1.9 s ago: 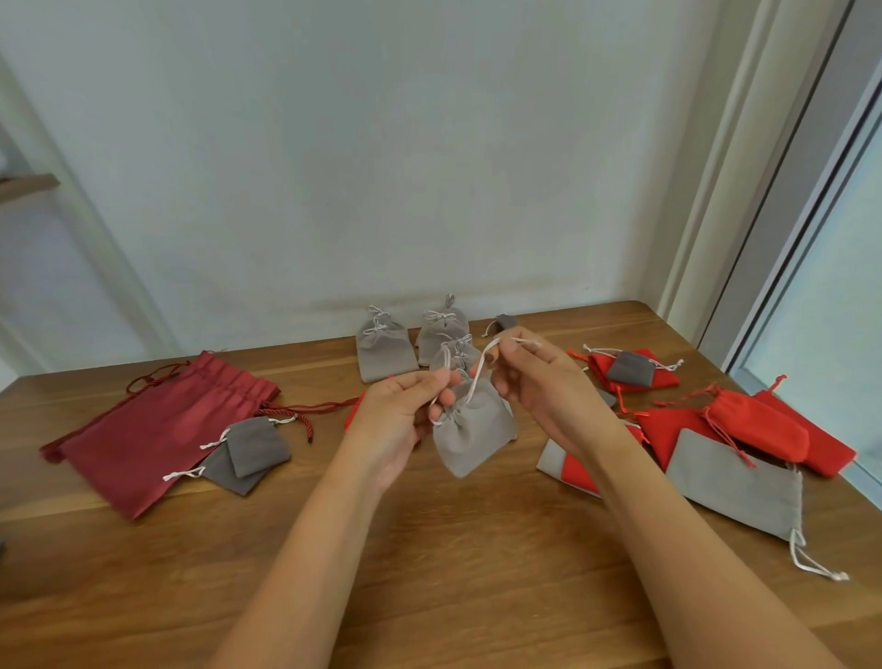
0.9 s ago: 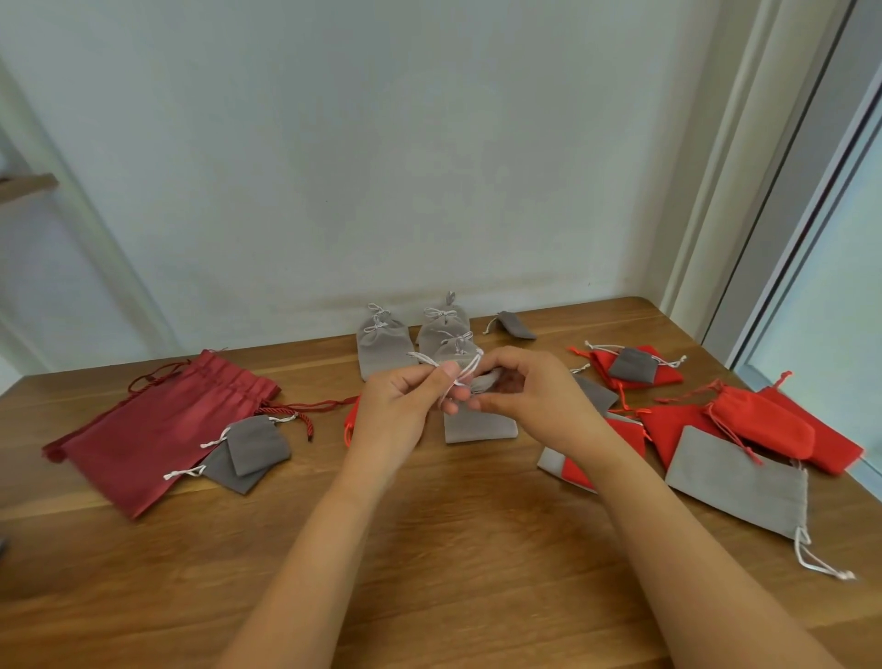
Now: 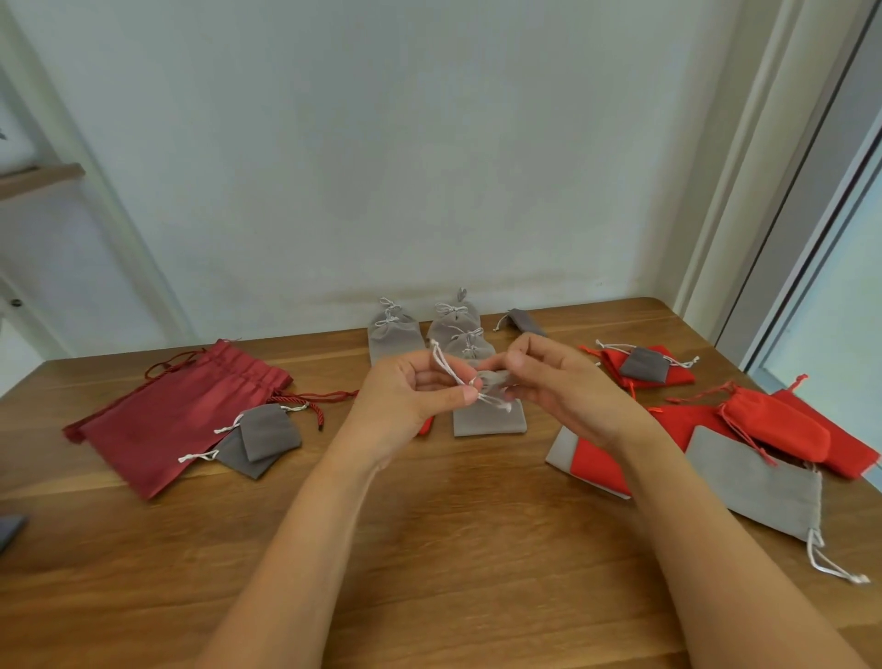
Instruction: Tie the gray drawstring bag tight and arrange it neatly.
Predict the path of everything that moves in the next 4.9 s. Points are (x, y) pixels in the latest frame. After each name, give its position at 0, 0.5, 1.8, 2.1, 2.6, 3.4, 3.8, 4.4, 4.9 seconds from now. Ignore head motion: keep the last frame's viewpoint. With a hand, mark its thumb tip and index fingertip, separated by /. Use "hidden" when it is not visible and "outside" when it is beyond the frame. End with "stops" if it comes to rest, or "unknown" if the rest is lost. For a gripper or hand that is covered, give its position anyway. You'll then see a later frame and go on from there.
light gray drawstring pouch: (493, 383) (480, 413) (517, 389) (491, 403) (506, 430) (482, 397) (490, 399) (505, 404) (509, 449)
left hand: (481, 399)/(477, 378) (460, 381)/(468, 369) (494, 382)/(494, 386) (469, 365)/(472, 392) (497, 395)/(501, 406) (461, 367)/(469, 383) (477, 396)/(482, 396) (483, 399)/(478, 386) (483, 395)/(482, 386)
right hand: (500, 358)/(500, 368) (481, 386)/(466, 387) (529, 355)/(515, 346) (502, 361)/(494, 346) (491, 365)/(476, 360) (487, 377)/(485, 371) (470, 409)/(476, 396) (481, 372)/(493, 399) (466, 404)/(466, 394)

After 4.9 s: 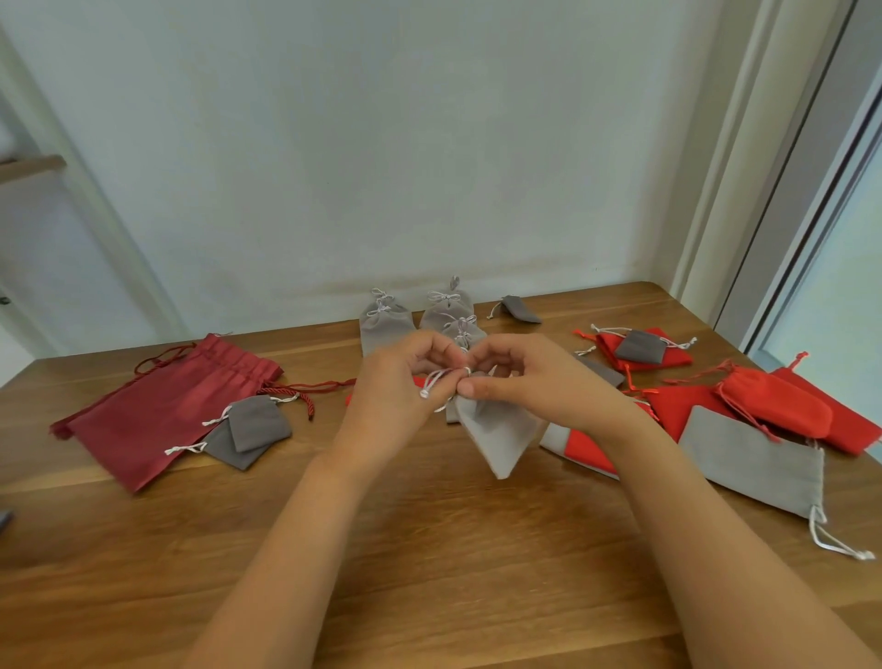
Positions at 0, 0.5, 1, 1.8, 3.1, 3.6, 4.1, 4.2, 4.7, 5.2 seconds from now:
light gray drawstring pouch: (499, 430) (502, 422) (490, 437) (500, 397) (508, 387) (472, 378) (478, 418) (471, 421) (442, 397) (462, 422)
left hand: (472, 376)/(470, 366) (470, 390)/(471, 383) (475, 378)/(479, 375) (464, 356)/(457, 366) (477, 353)/(477, 365) (461, 330)/(466, 352) (442, 360)/(452, 361) (456, 364)/(465, 372) (413, 337)/(424, 332) (435, 384)/(444, 397)
right hand: (454, 386)/(455, 376) (471, 386)/(465, 378) (484, 392)/(515, 362) (483, 351)/(468, 356) (503, 341)/(482, 335) (468, 345)/(457, 345) (456, 354)/(446, 345) (452, 354)/(441, 348) (454, 348)/(445, 346) (445, 371)/(436, 369)

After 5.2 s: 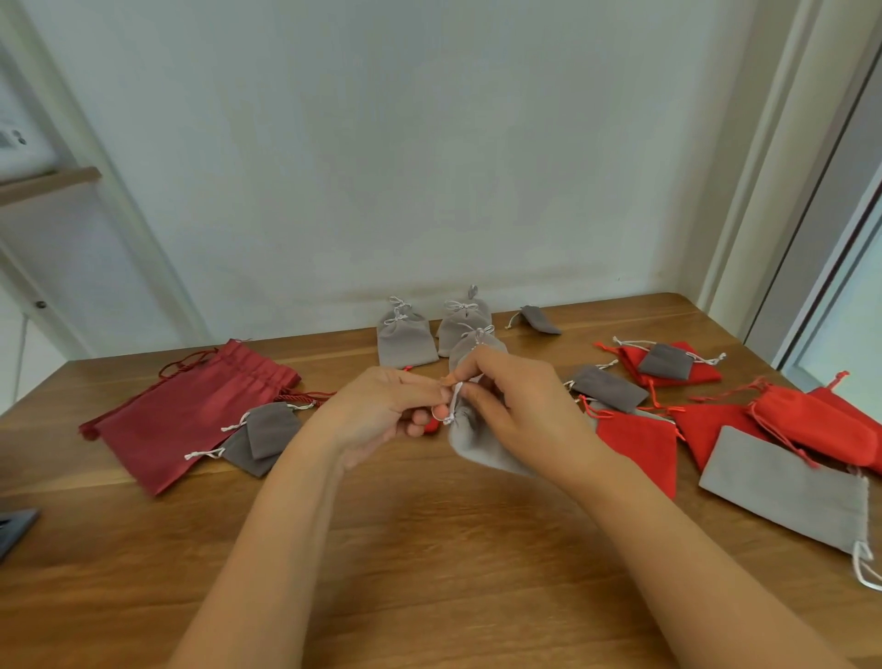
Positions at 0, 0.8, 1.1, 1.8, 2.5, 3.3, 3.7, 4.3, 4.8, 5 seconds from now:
light gray drawstring pouch: (478, 437) (475, 411) (485, 404) (478, 355) (500, 343) (538, 428) (533, 440) (520, 446) (503, 449) (509, 455)
left hand: (451, 397)/(460, 411) (469, 381)/(459, 389) (475, 375)/(478, 384) (470, 379)/(467, 376) (475, 390)/(466, 381) (496, 386)/(488, 384) (486, 388)/(498, 375) (481, 390)/(488, 383) (482, 380)/(487, 367) (489, 384)/(494, 370)
right hand: (462, 385)/(453, 383) (473, 386)/(455, 367) (484, 382)/(477, 371) (477, 382)/(460, 373) (487, 381)/(454, 352) (494, 396)/(497, 396) (486, 394)/(490, 398) (485, 381)/(488, 369) (496, 384)/(482, 371) (495, 388)/(482, 375)

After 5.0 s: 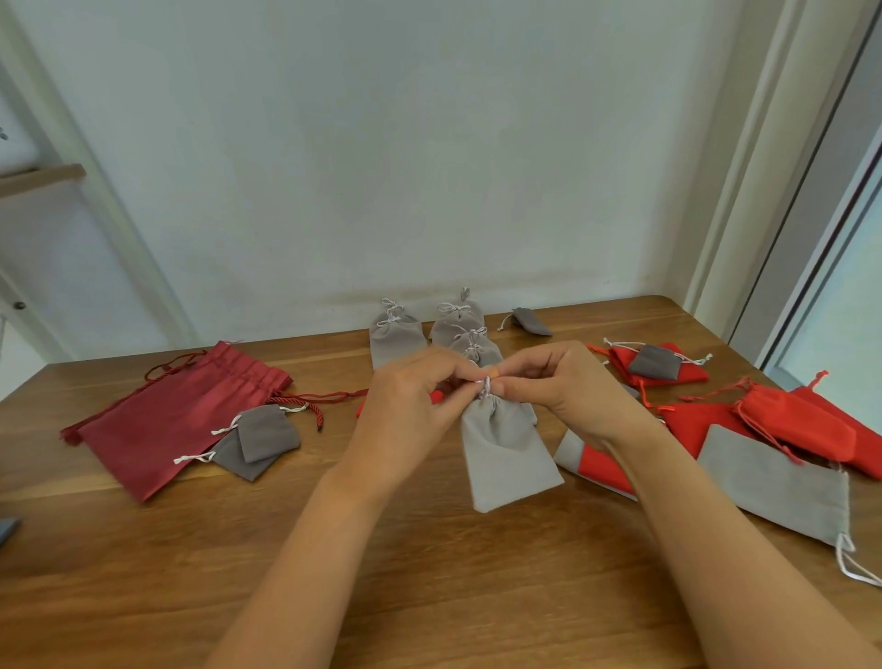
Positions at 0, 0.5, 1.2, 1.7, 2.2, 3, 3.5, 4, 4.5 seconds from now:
light gray drawstring pouch: (506, 454) (518, 452) (493, 433) (514, 377) (510, 410) (490, 404) (403, 351) (409, 340) (391, 355)
small red drawstring pouch: (436, 397) (436, 397) (436, 397) (436, 397) (436, 397) (436, 397) (436, 397) (436, 397) (397, 414)
left hand: (486, 384)/(491, 370) (490, 382)/(495, 364) (475, 373)/(477, 365) (489, 368)/(494, 364) (489, 373)/(493, 377) (467, 367)/(487, 362) (375, 325)/(375, 335) (390, 341)/(387, 357) (386, 418)/(390, 399)
right hand: (491, 388)/(479, 375) (496, 386)/(484, 382) (485, 384)/(487, 385) (506, 352)/(511, 347) (505, 361)/(517, 340) (517, 353)/(507, 352) (513, 374)/(502, 367) (496, 405)/(487, 362) (495, 406)/(486, 366)

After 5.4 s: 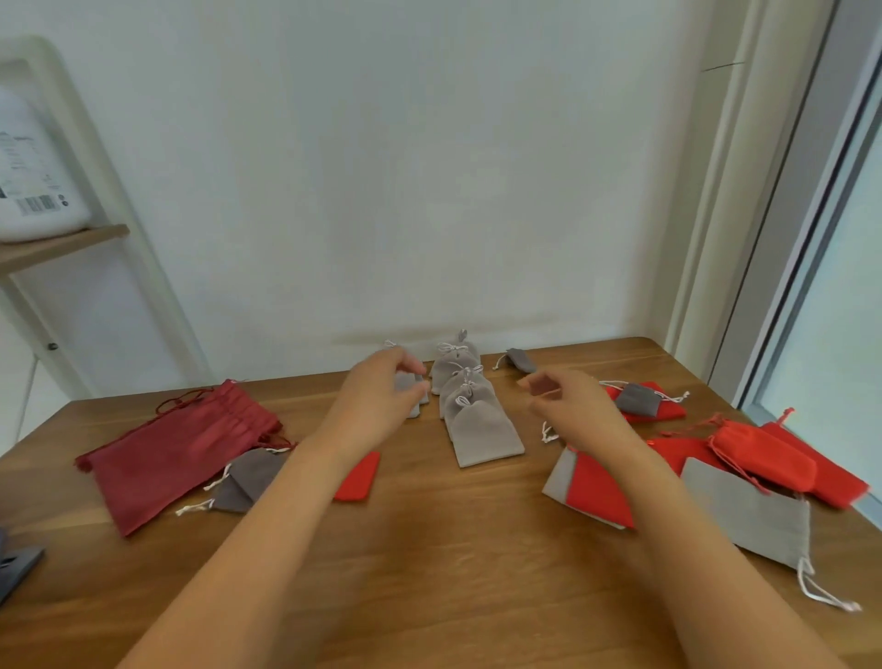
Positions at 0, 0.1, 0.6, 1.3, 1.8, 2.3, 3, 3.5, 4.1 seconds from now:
light gray drawstring pouch: (560, 476) (560, 476) (571, 476) (493, 396) (481, 440) (500, 447) (510, 465) (504, 468) (508, 472)
red drawstring pouch: (601, 488) (601, 488) (618, 493) (636, 476) (600, 517) stops
left hand: (427, 378)/(427, 371) (482, 400)/(482, 393) (573, 489)/(556, 483) (469, 381)/(475, 365) (468, 437)/(464, 417) (481, 430)/(473, 398) (489, 429)/(507, 415) (455, 413)/(485, 433) (460, 416)/(477, 460)
right hand: (528, 396)/(519, 381) (547, 404)/(541, 388) (594, 507)/(584, 476) (609, 433)/(598, 436) (520, 391)/(499, 424) (510, 423)/(513, 401) (524, 405)/(500, 408) (548, 404)/(560, 398) (558, 397)/(572, 405)

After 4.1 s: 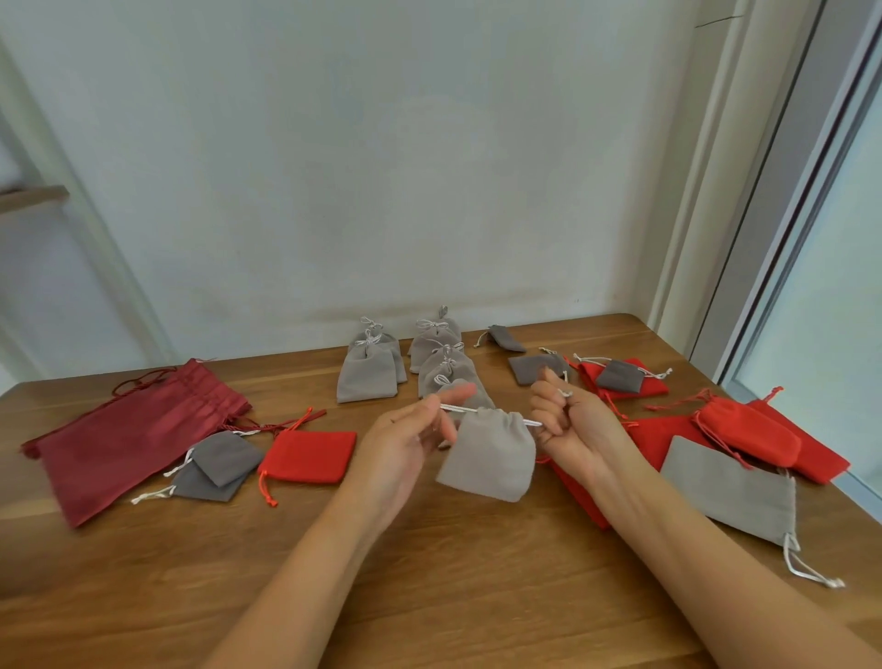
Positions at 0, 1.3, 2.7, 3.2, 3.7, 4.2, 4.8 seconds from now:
light gray drawstring pouch: (488, 454) (461, 491) (464, 470) (496, 463) (489, 489) (477, 491) (485, 481)
left hand: (437, 395)/(455, 441) (455, 438)/(473, 447) (460, 438)/(466, 431) (467, 447)/(467, 436) (468, 433)/(481, 427) (471, 424)/(478, 418) (481, 425)/(488, 417)
right hand: (541, 375)/(555, 383) (516, 375)/(478, 382) (485, 415)/(478, 426) (483, 409)/(474, 430) (466, 454)/(475, 433) (478, 441)/(477, 412) (477, 421)/(460, 417)

